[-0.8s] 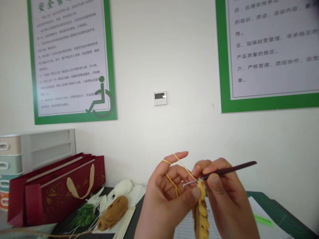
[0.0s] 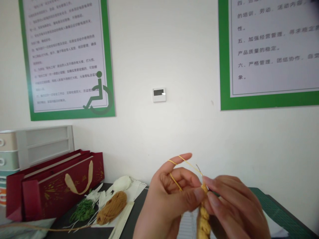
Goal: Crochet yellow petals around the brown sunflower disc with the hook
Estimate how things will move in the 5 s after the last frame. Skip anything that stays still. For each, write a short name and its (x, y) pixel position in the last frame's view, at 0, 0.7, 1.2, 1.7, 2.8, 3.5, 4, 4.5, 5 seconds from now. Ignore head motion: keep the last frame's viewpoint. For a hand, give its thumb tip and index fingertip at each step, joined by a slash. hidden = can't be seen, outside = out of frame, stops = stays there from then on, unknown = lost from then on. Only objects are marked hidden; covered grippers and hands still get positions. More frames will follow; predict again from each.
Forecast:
crochet hook with dark red handle: (213, 192) (218, 168) (249, 180) (223, 171) (251, 177) (240, 173) (252, 184) (221, 170) (225, 169)
yellow and brown crochet sunflower: (203, 216) (194, 211) (200, 219) (196, 215) (197, 213) (194, 210) (198, 210) (199, 211) (196, 209)
left hand: (211, 189)/(192, 155) (202, 187)/(189, 155) (204, 206)/(200, 165) (207, 191)/(197, 162) (205, 189)/(196, 165) (202, 186)/(193, 164) (205, 186)/(193, 163) (204, 184)/(192, 165) (199, 181)/(192, 164)
right hand: (207, 189)/(216, 188) (210, 163)/(211, 178) (236, 176)/(229, 179) (214, 175)/(210, 175) (236, 182)/(229, 179) (234, 178)/(224, 174) (235, 184)/(231, 180) (223, 170)/(216, 172) (224, 171)/(218, 172)

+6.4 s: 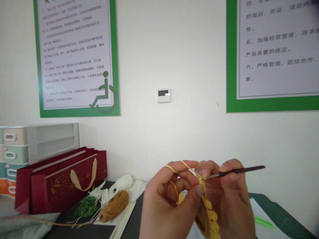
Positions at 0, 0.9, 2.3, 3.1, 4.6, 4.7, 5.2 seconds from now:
crochet hook with dark red handle: (229, 173) (253, 183) (228, 202) (245, 176) (221, 169) (222, 169) (223, 171)
yellow and brown crochet sunflower: (207, 214) (204, 212) (205, 210) (194, 215) (205, 215) (204, 215) (209, 225)
left hand: (206, 184)/(198, 166) (201, 181)/(196, 164) (210, 181)/(192, 159) (202, 186)/(193, 167) (210, 183)/(193, 153) (210, 186)/(194, 154) (213, 209)/(206, 163)
right hand: (232, 173)/(224, 176) (236, 182)/(231, 178) (207, 189)/(213, 193) (240, 173)/(229, 178) (218, 165)/(215, 181) (218, 165)/(211, 177) (225, 167)/(216, 176)

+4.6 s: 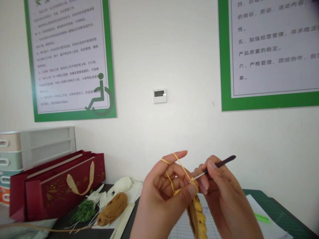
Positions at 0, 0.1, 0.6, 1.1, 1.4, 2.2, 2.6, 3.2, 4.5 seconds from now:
crochet hook with dark red handle: (213, 168) (214, 168) (215, 170) (215, 172) (214, 172) (228, 174) (229, 174) (220, 169) (213, 172)
yellow and brown crochet sunflower: (197, 214) (196, 214) (200, 223) (201, 224) (199, 224) (200, 230) (189, 229) (185, 215) (187, 210)
left hand: (201, 182)/(186, 153) (202, 185)/(187, 153) (203, 208)/(199, 162) (203, 211)/(201, 165) (202, 213)/(202, 167) (202, 225)/(205, 187) (194, 222)/(200, 187) (201, 191)/(186, 161) (194, 177)/(180, 157)
right hand: (210, 163)/(208, 180) (210, 164)/(204, 176) (217, 166)/(208, 174) (214, 165)/(207, 179) (216, 165)/(207, 178) (228, 173)/(217, 183) (224, 170)/(216, 185) (213, 162)/(212, 183) (205, 162)/(206, 181)

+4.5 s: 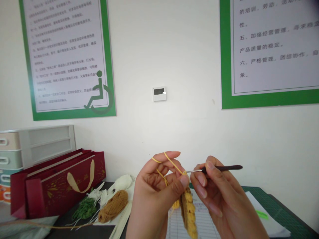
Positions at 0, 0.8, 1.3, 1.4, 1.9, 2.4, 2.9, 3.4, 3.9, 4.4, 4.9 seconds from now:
crochet hook with dark red handle: (213, 169) (216, 168) (233, 174) (235, 174) (222, 171) (218, 173) (218, 166) (221, 164) (241, 168) (237, 213) (208, 197)
yellow and brown crochet sunflower: (187, 207) (188, 219) (191, 227) (191, 228) (182, 228) (196, 212) (190, 207) (188, 209) (186, 212) (189, 214) (198, 212)
left hand: (194, 174)/(181, 155) (196, 192)/(186, 154) (195, 206)/(193, 173) (195, 210)/(192, 174) (194, 211)/(190, 183) (203, 178)/(188, 158) (198, 176)/(184, 155) (200, 178)/(185, 158) (199, 180)/(186, 161) (195, 178)/(185, 161) (203, 180)/(185, 156)
right hand: (206, 160)/(207, 178) (214, 163)/(207, 175) (230, 176)/(220, 181) (231, 174)/(221, 181) (220, 164)/(212, 180) (197, 172)/(199, 175) (205, 166)/(204, 168) (211, 163)/(208, 167) (221, 172)/(216, 171) (210, 191)/(205, 202) (208, 187)/(199, 195)

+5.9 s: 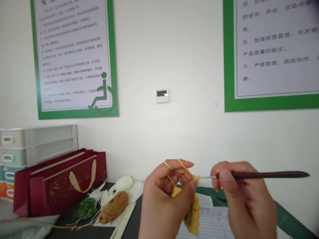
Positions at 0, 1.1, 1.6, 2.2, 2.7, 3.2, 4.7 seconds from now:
crochet hook with dark red handle: (250, 176) (204, 185) (236, 188) (228, 176) (225, 169) (226, 166) (221, 162)
yellow and brown crochet sunflower: (192, 209) (196, 211) (207, 224) (206, 228) (195, 214) (194, 213) (190, 215)
left hand: (200, 179)/(193, 167) (209, 182)/(190, 155) (216, 209)/(196, 151) (213, 224)/(202, 166) (209, 189)/(195, 160) (212, 188)/(191, 158) (201, 188)/(186, 158)
right hand: (223, 174)/(220, 180) (208, 188)/(205, 198) (224, 199)/(218, 197) (228, 170)/(220, 180) (216, 172)/(209, 176) (219, 168)/(212, 172) (216, 162)/(210, 168)

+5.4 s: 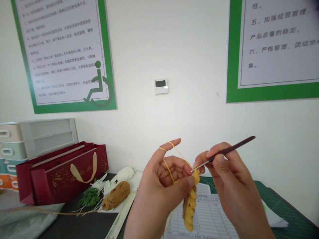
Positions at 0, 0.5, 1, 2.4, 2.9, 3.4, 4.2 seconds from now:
crochet hook with dark red handle: (223, 153) (219, 153) (198, 170) (264, 183) (244, 211) (206, 181) (212, 160)
yellow and brown crochet sunflower: (189, 202) (192, 206) (192, 202) (188, 206) (186, 197) (190, 200) (181, 196)
left hand: (204, 175)/(180, 142) (207, 177)/(178, 140) (200, 170)/(176, 141) (206, 183)/(191, 157) (205, 175)/(185, 147) (210, 175)/(189, 149) (204, 177)/(189, 155)
right hand: (216, 153)/(209, 159) (213, 153)/(206, 160) (201, 175)/(196, 181) (227, 182)/(220, 185) (211, 185)/(207, 192) (201, 176)/(198, 186) (204, 158)/(205, 170)

